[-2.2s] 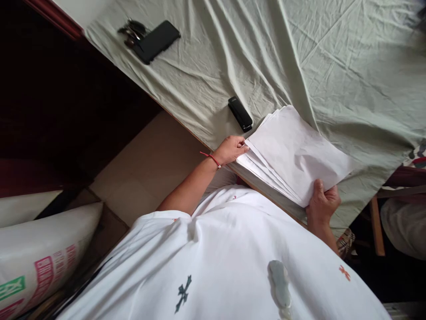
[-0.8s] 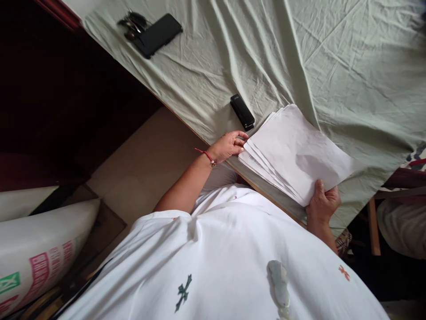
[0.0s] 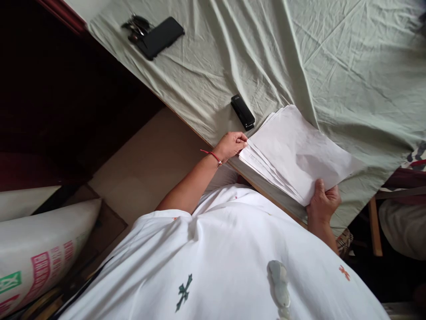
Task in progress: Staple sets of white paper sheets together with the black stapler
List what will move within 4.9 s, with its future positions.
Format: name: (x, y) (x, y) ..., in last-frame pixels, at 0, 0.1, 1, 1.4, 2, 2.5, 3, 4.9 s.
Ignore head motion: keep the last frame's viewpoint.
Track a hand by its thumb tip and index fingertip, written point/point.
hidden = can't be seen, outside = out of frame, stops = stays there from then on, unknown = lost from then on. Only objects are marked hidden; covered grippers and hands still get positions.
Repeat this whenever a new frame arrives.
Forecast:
stack of white paper sheets: (296, 154) (296, 154) (296, 155) (297, 154) (296, 154) (296, 154) (295, 156) (314, 165)
left hand: (250, 146)/(248, 144) (250, 143)/(247, 143) (249, 157)/(248, 143) (247, 154)/(248, 142) (252, 147)/(248, 143) (248, 142)/(248, 145) (249, 142)/(247, 145) (257, 154)/(256, 149)

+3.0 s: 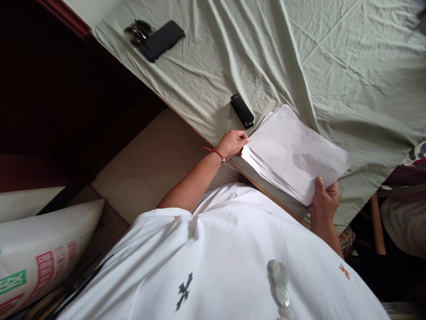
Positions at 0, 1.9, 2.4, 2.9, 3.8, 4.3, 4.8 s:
stack of white paper sheets: (294, 154) (313, 161) (314, 163) (311, 145) (289, 155) (300, 152) (293, 146)
left hand: (249, 140)/(247, 143) (256, 152)/(256, 146) (251, 158)/(254, 151) (257, 146)/(253, 147) (250, 142)/(254, 141) (246, 134)/(244, 132) (232, 116)/(235, 113)

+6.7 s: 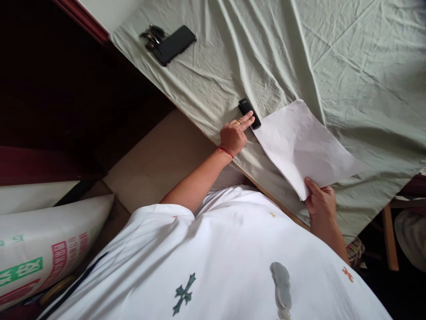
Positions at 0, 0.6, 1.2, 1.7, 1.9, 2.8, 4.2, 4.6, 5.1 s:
stack of white paper sheets: (304, 148) (308, 167) (301, 159) (305, 158) (306, 158) (304, 158) stops
left hand: (247, 127)/(257, 118) (240, 129)/(244, 122) (260, 144)/(247, 152) (257, 144)/(257, 142) (254, 149)/(260, 140) (253, 152)/(259, 139) (258, 141)/(255, 144) (254, 141)/(254, 143) (252, 142)/(253, 144)
right hand: (304, 177)/(310, 175) (315, 198)/(320, 198) (318, 185)/(321, 184) (327, 185)/(330, 188) (328, 186)/(331, 188) (328, 186)/(328, 186) (328, 186)/(329, 184) (328, 186)/(329, 185) (326, 185)/(325, 185)

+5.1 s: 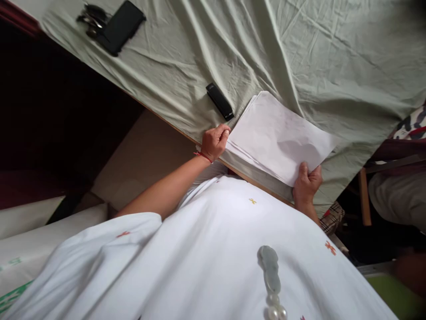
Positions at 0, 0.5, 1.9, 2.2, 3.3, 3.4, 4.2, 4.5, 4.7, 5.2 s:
left hand: (228, 131)/(231, 132) (227, 130)/(230, 133) (227, 128)/(229, 132) (224, 127)/(228, 130) (233, 137)/(231, 139) (233, 139)/(231, 140) (233, 141)/(232, 138) (235, 135)/(229, 140) (234, 131)/(226, 141) (234, 132)/(228, 138)

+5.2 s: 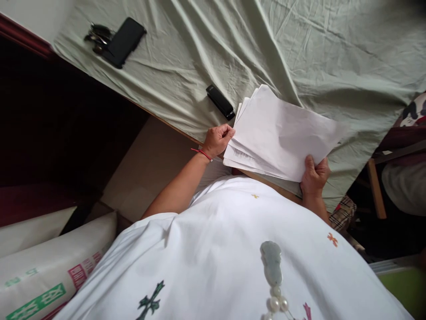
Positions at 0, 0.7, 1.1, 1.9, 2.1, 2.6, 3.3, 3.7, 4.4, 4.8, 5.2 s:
stack of white paper sheets: (282, 135) (280, 136) (293, 119) (299, 142) (302, 128) (288, 131) (277, 126) (278, 126) (278, 124) (277, 122) (281, 128)
left hand: (236, 130)/(231, 137) (235, 129)/(233, 133) (238, 132)/(235, 129) (247, 142)/(246, 131) (247, 141)/(243, 137) (243, 131)/(242, 134) (213, 112)/(216, 99) (223, 116)/(229, 102) (221, 117)/(229, 103) (222, 121)/(231, 105) (222, 120)/(229, 101)
right hand: (308, 156)/(309, 154) (307, 156)/(308, 154) (308, 166)/(317, 162) (305, 160)/(317, 156) (304, 159)/(315, 150) (301, 156)/(306, 154) (291, 148)/(297, 147) (290, 148)/(297, 149) (288, 147)/(295, 149) (286, 148)/(292, 149) (291, 153)/(298, 152)

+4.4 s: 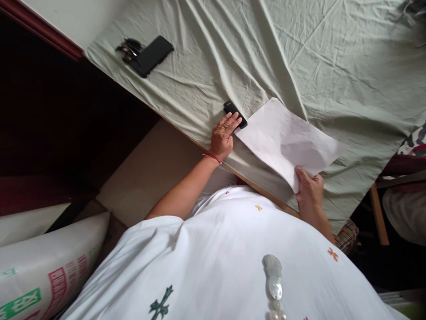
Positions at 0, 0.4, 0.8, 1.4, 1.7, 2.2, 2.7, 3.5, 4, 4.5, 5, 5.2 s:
stack of white paper sheets: (288, 142) (287, 140) (290, 147) (299, 155) (292, 149) (295, 150) (294, 150) (289, 148) (294, 145) stops
left hand: (234, 130)/(243, 119) (234, 134)/(245, 121) (235, 134)/(243, 117) (246, 145)/(242, 149) (247, 146)/(242, 150) (244, 148)/(244, 144) (243, 149)/(243, 142) (237, 155)/(242, 139) stops
right hand: (296, 166)/(302, 168) (294, 166)/(299, 167) (299, 171)/(305, 171) (308, 180)/(311, 177) (310, 169)/(313, 168) (312, 170)/(313, 167) stops

